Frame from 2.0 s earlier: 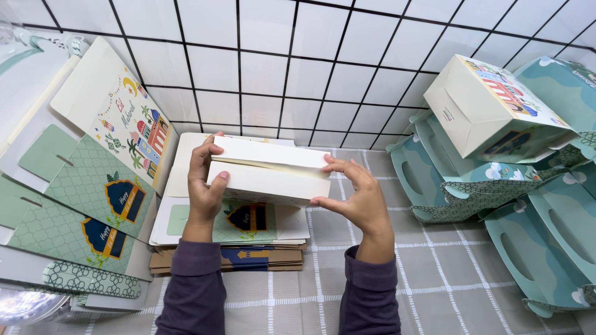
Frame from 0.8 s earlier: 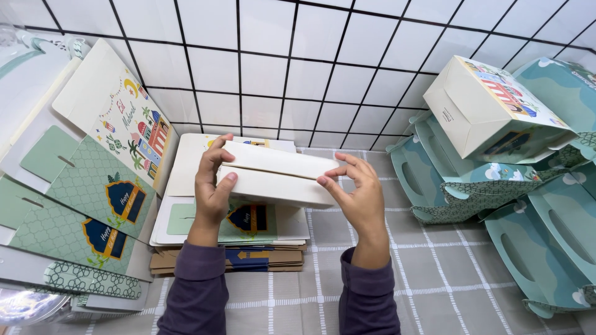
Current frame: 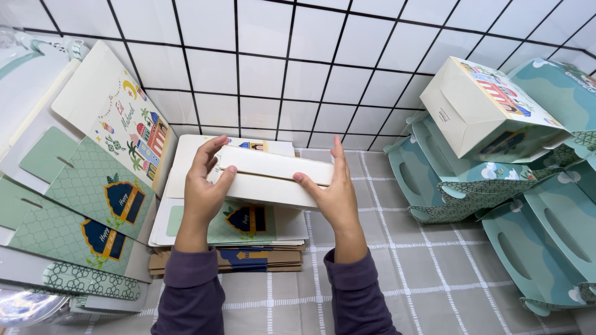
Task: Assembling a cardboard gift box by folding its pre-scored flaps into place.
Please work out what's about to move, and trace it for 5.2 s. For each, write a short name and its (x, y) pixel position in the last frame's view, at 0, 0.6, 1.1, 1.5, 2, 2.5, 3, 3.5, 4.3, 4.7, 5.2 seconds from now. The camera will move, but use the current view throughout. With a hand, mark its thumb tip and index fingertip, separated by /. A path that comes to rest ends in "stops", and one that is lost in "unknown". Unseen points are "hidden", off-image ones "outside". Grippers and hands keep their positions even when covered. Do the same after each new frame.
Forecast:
Eid Mubarak cardboard gift box: (272, 178) (271, 181) (294, 179) (294, 176) (310, 170) (299, 159) (302, 160) (313, 163) (395, 262) (435, 269) (435, 269)
left hand: (233, 168)/(223, 140) (290, 229)/(282, 153) (281, 215)/(262, 151) (285, 215)/(267, 151) (281, 195)/(251, 140) (295, 202)/(288, 154) (297, 212)/(285, 160) (288, 198)/(290, 156) (339, 220)/(343, 212) (301, 200)/(302, 182) (272, 191)/(261, 176)
right hand: (292, 175)/(338, 137) (333, 176)/(346, 137) (369, 198)/(353, 144) (310, 213)/(328, 147) (307, 199)/(337, 147) (321, 174)/(325, 151) (310, 190)/(323, 149) (303, 204)/(309, 177) (232, 203)/(235, 182) (309, 164)/(306, 160) (336, 167)/(337, 167)

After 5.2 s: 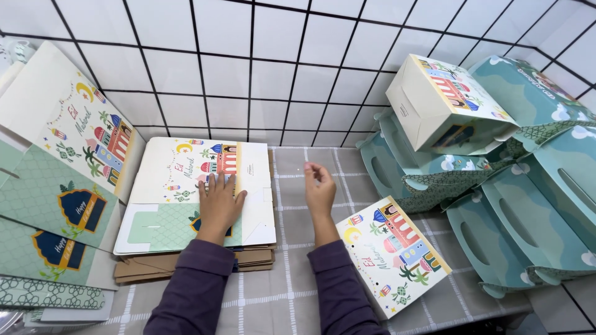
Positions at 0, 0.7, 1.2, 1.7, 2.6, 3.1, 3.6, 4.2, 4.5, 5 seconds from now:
Eid Mubarak cardboard gift box: (391, 258) (391, 258) (391, 258) (401, 273) (436, 258) (421, 217) stops
left hand: (245, 192)/(233, 177) (245, 193)/(234, 178) (245, 194)/(235, 178) (245, 193)/(235, 178) (245, 193)/(236, 179) (244, 194)/(235, 179) (181, 185)/(169, 178) (147, 201)/(139, 196) (155, 197)/(163, 188) (160, 197)/(169, 197)
right hand: (306, 166)/(307, 166) (299, 219)/(316, 199) (296, 228)/(326, 201) (344, 255)/(344, 236) (351, 218)/(349, 214) (367, 212)/(361, 207) (315, 204)/(316, 198) (274, 185)/(274, 180) (278, 183)/(283, 194) (282, 182)/(294, 195)

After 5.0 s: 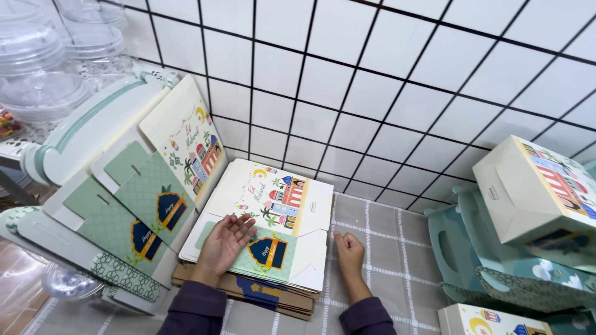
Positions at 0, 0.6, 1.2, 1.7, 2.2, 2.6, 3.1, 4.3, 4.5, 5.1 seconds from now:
left hand: (226, 217)/(233, 220) (228, 218)/(236, 220) (230, 219)/(233, 223) (231, 221)/(234, 219) (229, 219)/(233, 221) (232, 223)/(233, 221) (233, 224)/(231, 222) (232, 217)/(232, 216) (233, 218)/(233, 217) (239, 221)/(237, 220)
right hand: (337, 232)/(346, 250) (351, 229)/(348, 249) (358, 230)/(355, 233) (358, 231)/(356, 234) (364, 226)/(360, 228) stops

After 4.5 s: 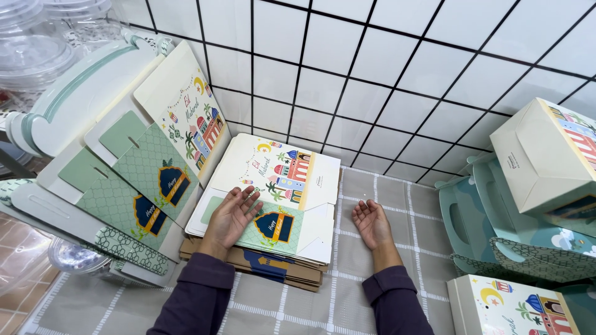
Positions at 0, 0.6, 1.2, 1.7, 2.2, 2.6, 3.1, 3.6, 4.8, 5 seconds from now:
Eid Mubarak cardboard gift box: (270, 195) (270, 195) (270, 195) (270, 195) (277, 200) (287, 196) (291, 192) (279, 187) (301, 194) (304, 193)
left hand: (239, 194)/(238, 193) (245, 196)/(243, 196) (293, 235)/(290, 231) (293, 256)/(281, 210) (296, 259)/(285, 208) (297, 263)/(288, 204) (297, 262)/(289, 204) (295, 244)/(286, 208) (285, 227)/(272, 204) (275, 220)/(266, 197)
right hand: (372, 201)/(368, 201) (372, 203)/(367, 204) (317, 242)/(335, 215) (319, 242)/(332, 219) (333, 232)/(338, 221) (341, 231)/(344, 224) (344, 236)/(352, 226) (332, 259)/(354, 233) (386, 227)/(375, 217) (378, 226)/(371, 217)

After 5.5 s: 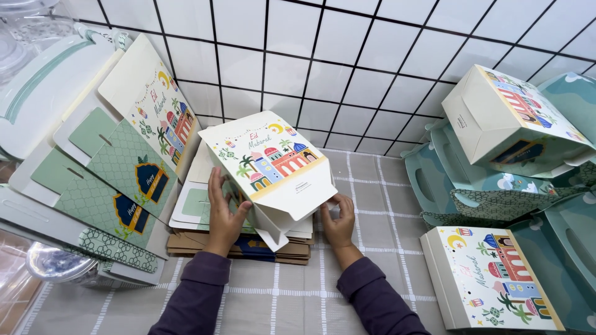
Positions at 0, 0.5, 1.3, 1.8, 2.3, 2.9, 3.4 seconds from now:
Eid Mubarak cardboard gift box: (268, 173) (253, 179) (248, 180) (253, 179) (280, 175) (282, 177) (284, 174)
left hand: (251, 201)/(217, 169) (215, 191)/(217, 184) (194, 188)/(192, 173) (202, 185)/(202, 163) (239, 200)/(232, 169) (224, 202)/(224, 163) (231, 200)/(233, 168)
right hand: (323, 202)/(329, 196) (319, 205)/(324, 196) (322, 209)/(320, 189) (307, 226)/(315, 189) (313, 208)/(324, 185) (335, 201)/(324, 185) (345, 198)/(333, 185)

